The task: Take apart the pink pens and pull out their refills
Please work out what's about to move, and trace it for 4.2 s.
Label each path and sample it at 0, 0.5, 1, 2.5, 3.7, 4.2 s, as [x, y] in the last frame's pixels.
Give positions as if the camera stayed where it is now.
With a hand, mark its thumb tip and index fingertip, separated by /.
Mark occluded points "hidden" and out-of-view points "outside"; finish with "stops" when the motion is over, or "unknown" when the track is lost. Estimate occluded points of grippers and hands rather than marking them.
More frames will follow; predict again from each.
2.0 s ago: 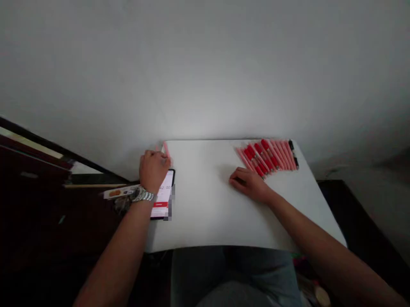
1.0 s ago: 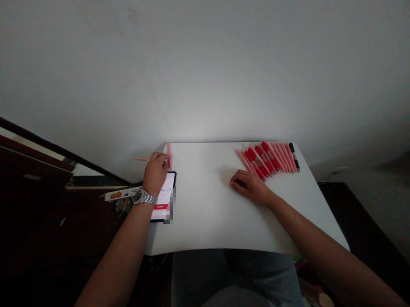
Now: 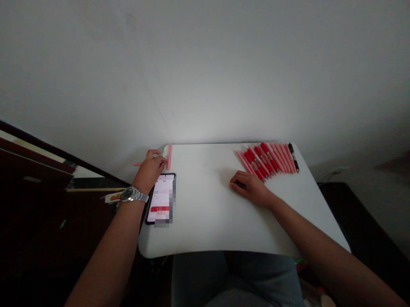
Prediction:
pink pen: [148, 163] [141, 169] [182, 164] [238, 184] [242, 185] [243, 188]
left hand: [164, 163]/[167, 163] [160, 159]/[162, 159] [192, 161]/[193, 160] [227, 168]/[227, 167] [232, 171]/[236, 165] [232, 171]/[238, 171]
right hand: [231, 185]/[232, 187] [231, 185]/[231, 188] [231, 185]/[232, 188] [237, 176]/[233, 179] [237, 174]/[232, 182] [235, 175]/[232, 188]

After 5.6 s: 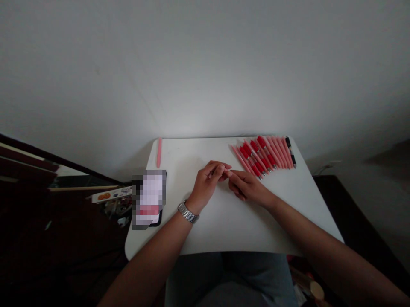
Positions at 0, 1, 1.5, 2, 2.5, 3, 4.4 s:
right hand: [229, 173]/[224, 184] [228, 178]/[226, 187] [229, 178]/[222, 181] [231, 177]/[225, 180] [230, 177]/[226, 176] [231, 177]/[229, 174] [235, 174]/[232, 178]

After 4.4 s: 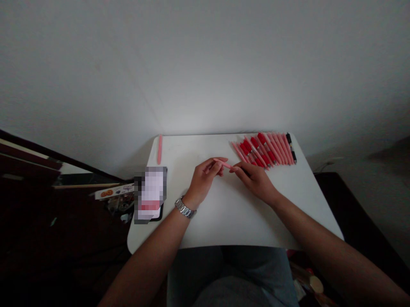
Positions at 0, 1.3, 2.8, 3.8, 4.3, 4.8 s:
left hand: [222, 163]/[227, 161] [222, 163]/[226, 162] [223, 164]/[223, 164] [223, 163]/[223, 163] [219, 162]/[220, 159] [215, 159]/[216, 156]

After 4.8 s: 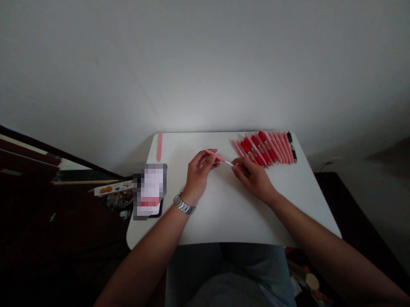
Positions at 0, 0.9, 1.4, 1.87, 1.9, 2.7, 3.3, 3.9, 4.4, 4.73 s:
pink pen tip section: [215, 155] [207, 152] [206, 154] [207, 158] [207, 158] [206, 159] hidden hidden hidden hidden
left hand: [215, 156]/[217, 153] [206, 152]/[209, 152] [210, 153]/[208, 148] [208, 159]/[208, 153] [208, 159]/[207, 154] [208, 161]/[209, 159] [207, 158]/[207, 157] [219, 160]/[217, 156] [223, 163]/[222, 159] [224, 163]/[222, 162]

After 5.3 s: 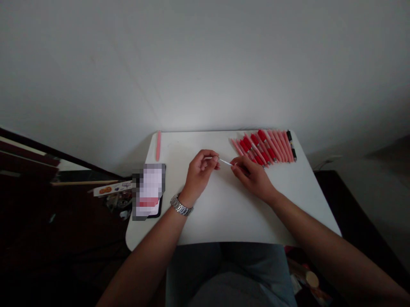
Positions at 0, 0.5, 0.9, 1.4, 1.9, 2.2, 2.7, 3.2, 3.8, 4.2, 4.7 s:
left hand: [219, 158]/[218, 157] [208, 153]/[205, 151] [206, 153]/[201, 151] [204, 154]/[202, 150] [199, 158]/[200, 153] [199, 159]/[200, 155] [202, 160]/[203, 157] [201, 160]/[203, 156] [203, 157]/[207, 154] [215, 160]/[218, 158] [226, 167]/[225, 165]

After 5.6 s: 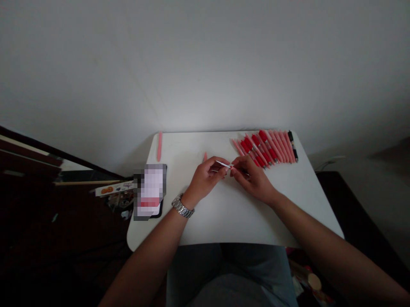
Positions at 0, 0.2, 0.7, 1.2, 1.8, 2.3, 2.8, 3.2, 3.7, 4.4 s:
white pen refill: [224, 165] [224, 164] [224, 164] [222, 163] [215, 158] [202, 153] [195, 153] [198, 156] [201, 158] [201, 158]
left hand: [229, 169]/[228, 166] [230, 169]/[229, 166] [230, 170]/[230, 169] [229, 168]/[228, 167] [215, 157]/[214, 159] [205, 152]/[203, 153] [195, 155]/[197, 151] [196, 160]/[198, 157] stops

